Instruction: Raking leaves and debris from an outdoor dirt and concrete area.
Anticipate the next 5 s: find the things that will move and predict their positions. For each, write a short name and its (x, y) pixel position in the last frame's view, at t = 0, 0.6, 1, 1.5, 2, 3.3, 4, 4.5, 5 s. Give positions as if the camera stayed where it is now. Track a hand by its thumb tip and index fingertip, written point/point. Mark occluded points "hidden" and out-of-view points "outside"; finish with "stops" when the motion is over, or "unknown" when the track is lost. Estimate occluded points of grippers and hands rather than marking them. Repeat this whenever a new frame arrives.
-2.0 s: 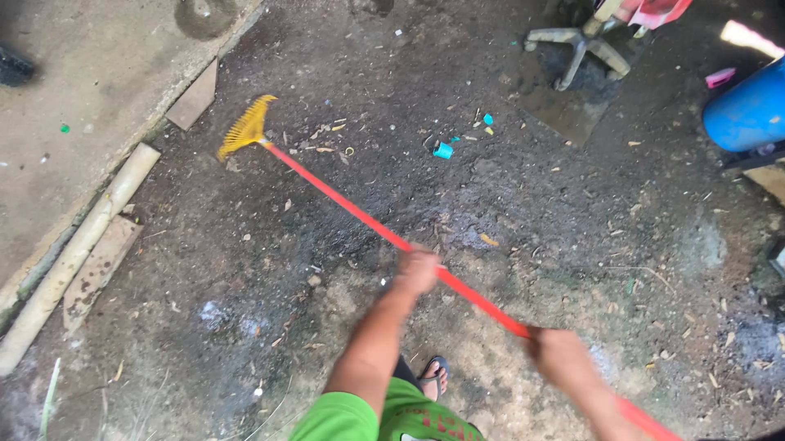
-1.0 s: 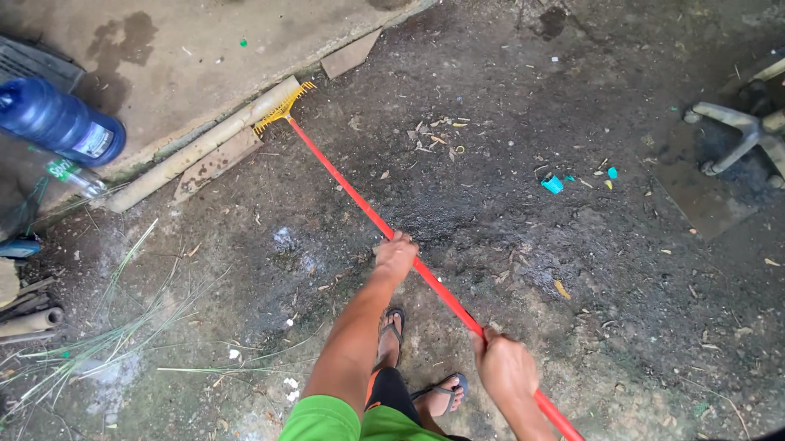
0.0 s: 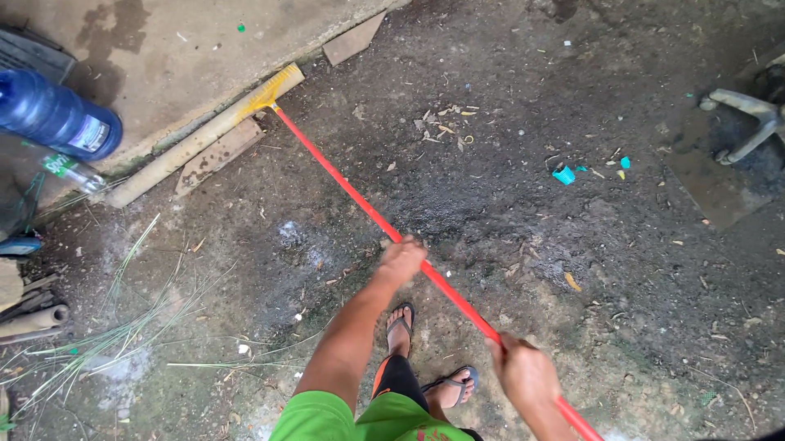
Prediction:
yellow rake with red handle: (385, 228) (398, 223) (416, 265) (478, 318) (463, 333) (529, 291) (546, 295) (498, 289) (503, 321)
pile of dry leaves and twigs: (442, 125) (442, 125) (442, 125) (442, 125) (442, 125) (442, 125) (442, 138) (423, 154) (474, 206)
left hand: (413, 261)/(417, 262) (452, 267)/(450, 265) (409, 252)/(393, 249) (531, 345)/(512, 338) (442, 312)/(437, 312) (570, 334)/(569, 335) (587, 356)/(585, 360) (508, 327)/(513, 326) (537, 396)/(536, 396)
right hand: (490, 342)/(499, 341) (545, 357)/(561, 344) (493, 331)/(495, 326) outside (561, 409)/(565, 412) outside outside outside outside

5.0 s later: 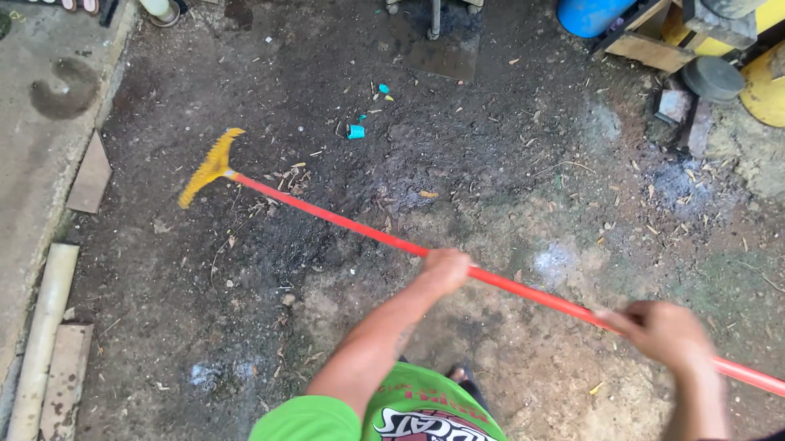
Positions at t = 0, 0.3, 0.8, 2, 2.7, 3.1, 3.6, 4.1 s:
yellow rake with red handle: (411, 247) (397, 276) (439, 271) (476, 259) (429, 275) (494, 274) (443, 273) (528, 252)
pile of dry leaves and twigs: (285, 186) (285, 186) (285, 186) (305, 178) (288, 166) (339, 187) (361, 180) (378, 174)
left hand: (469, 278)/(470, 278) (383, 275)/(380, 273) (476, 284)/(477, 284) (569, 301)/(571, 304) (415, 277)/(409, 257) (550, 312)/(541, 307) (478, 284)/(477, 286) (612, 275)/(612, 280)
right hand: (599, 316)/(622, 323) (478, 301)/(491, 299) (602, 326)/(615, 323) (708, 346)/(731, 358) (524, 323)/(523, 318) (733, 368)/(746, 384) (597, 311)/(603, 315) (763, 295)/outside

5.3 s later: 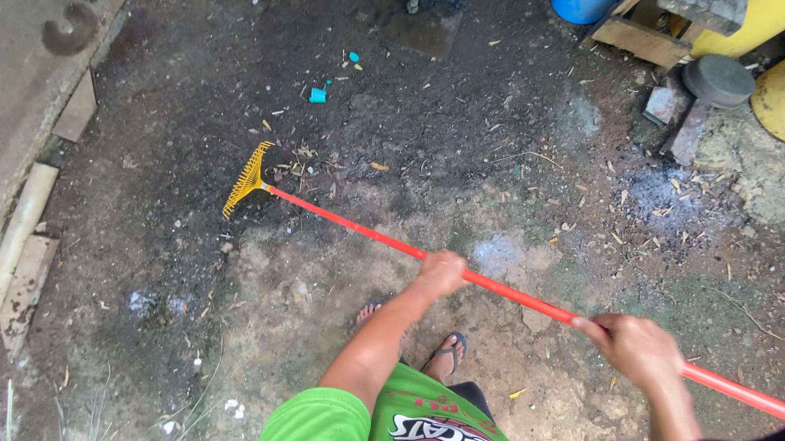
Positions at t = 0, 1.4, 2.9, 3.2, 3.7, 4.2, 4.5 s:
yellow rake with red handle: (415, 252) (506, 281) (388, 180) (421, 220) (452, 211) (433, 188) (459, 196)
left hand: (472, 285)/(458, 275) (600, 331)/(587, 329) (418, 204)/(422, 204) (403, 218)/(399, 196) (496, 249)/(493, 244) (428, 196)/(423, 171) (493, 242)/(491, 231)
right hand: (579, 325)/(593, 332) (706, 353)/(727, 372) (514, 251)/(523, 251) (448, 243)/(454, 244) (610, 322)/(620, 325) (473, 225)/(479, 228) (585, 312)/(591, 306)

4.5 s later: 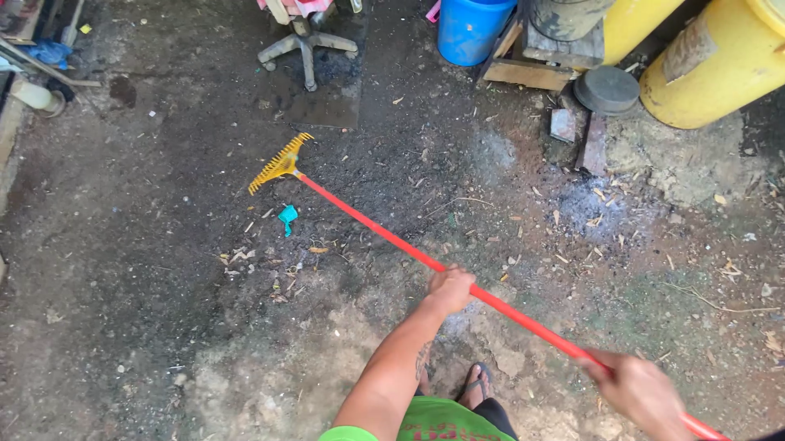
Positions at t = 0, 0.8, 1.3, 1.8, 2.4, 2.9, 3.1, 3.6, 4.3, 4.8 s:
yellow rake with red handle: (429, 262) (463, 297) (433, 267) (510, 307) (424, 313) (458, 325) (497, 322) (450, 351) (464, 308) (503, 320)
pile of dry leaves and twigs: (258, 265) (258, 265) (258, 265) (258, 265) (258, 265) (282, 276) (313, 286) (320, 263) (320, 263) (356, 281)
left hand: (472, 300)/(468, 289) (487, 326)/(488, 327) (458, 302)/(454, 283) (559, 357)/(557, 341) (414, 311)/(407, 292) (516, 350)/(507, 340) (584, 371)/(572, 362) (445, 350)/(439, 342) (510, 330)/(509, 328) (565, 348)/(551, 334)
right hand: (577, 364)/(581, 354) (609, 425)/(608, 414) (517, 362)/(517, 348) outside (509, 368)/(511, 357) (631, 405)/(634, 389) (730, 430)/(740, 420) (555, 397)/(556, 376) (694, 394)/(711, 394) (721, 403)/(734, 398)

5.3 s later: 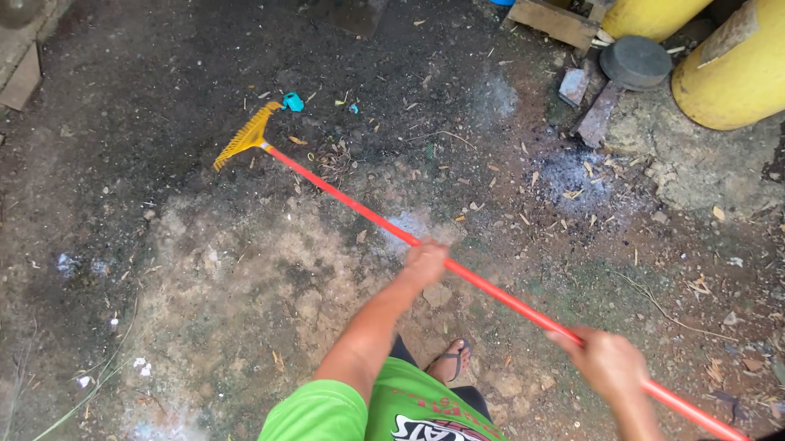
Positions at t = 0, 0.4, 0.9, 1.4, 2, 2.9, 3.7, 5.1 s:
yellow rake with red handle: (410, 239) (433, 246) (412, 251) (487, 230) (377, 194) (444, 195) (462, 209) (504, 249)
teal plastic scoop: (293, 102) (293, 102) (293, 102) (293, 102) (293, 102) (301, 97) (372, 161) (372, 161)
pile of dry leaves and twigs: (326, 159) (326, 159) (326, 159) (334, 143) (353, 159) stops
left hand: (435, 263)/(438, 262) (464, 274)/(468, 269) (447, 273)/(450, 268) (536, 270)/(538, 266) (373, 199)/(369, 181) (490, 238)/(484, 236) (501, 257)/(500, 257) (540, 295)/(540, 293)
right hand: (550, 338)/(564, 338) (603, 350)/(621, 355) (574, 340)/(594, 347) (680, 372)/(700, 381) (421, 231)/(423, 229) (591, 291)/(596, 303) (604, 338)/(609, 345) (643, 377)/(649, 379)

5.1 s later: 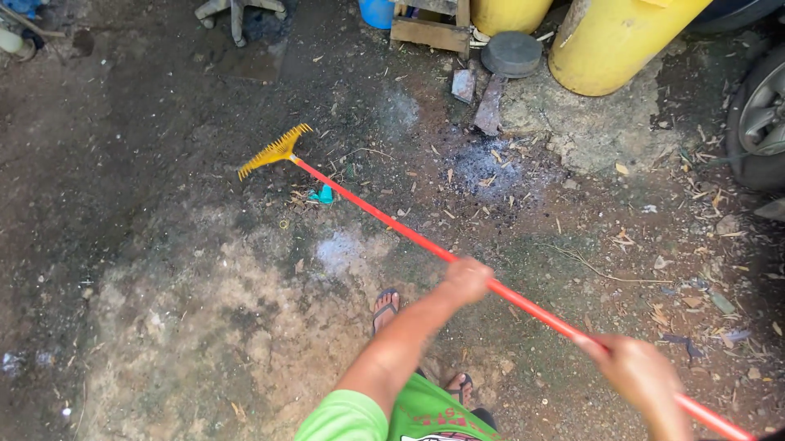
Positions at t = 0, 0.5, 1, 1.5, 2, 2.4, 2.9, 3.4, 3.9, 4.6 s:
yellow rake with red handle: (437, 250) (441, 251) (410, 242) (415, 200) (409, 175) (386, 157) (446, 246) (442, 271) (460, 254) (501, 298)
small teal plastic piece: hidden (363, 166) (299, 181) stops
left hand: (482, 287)/(483, 285) (482, 290)/(472, 286) (404, 243)/(401, 232) (443, 231)/(438, 231) (432, 225)/(434, 205) (414, 198)/(407, 186) (497, 314)/(493, 302) (470, 316)/(468, 310) (479, 276)/(476, 275) (545, 368)/(542, 363)
right hand: (580, 344)/(591, 346) (592, 366)/(613, 375) (472, 308)/(478, 304) (519, 309)/(526, 305) (472, 269)/(474, 261) (446, 263)/(448, 254) (569, 401)/(575, 382) (542, 414)/(546, 399) (554, 383)/(560, 375) outside

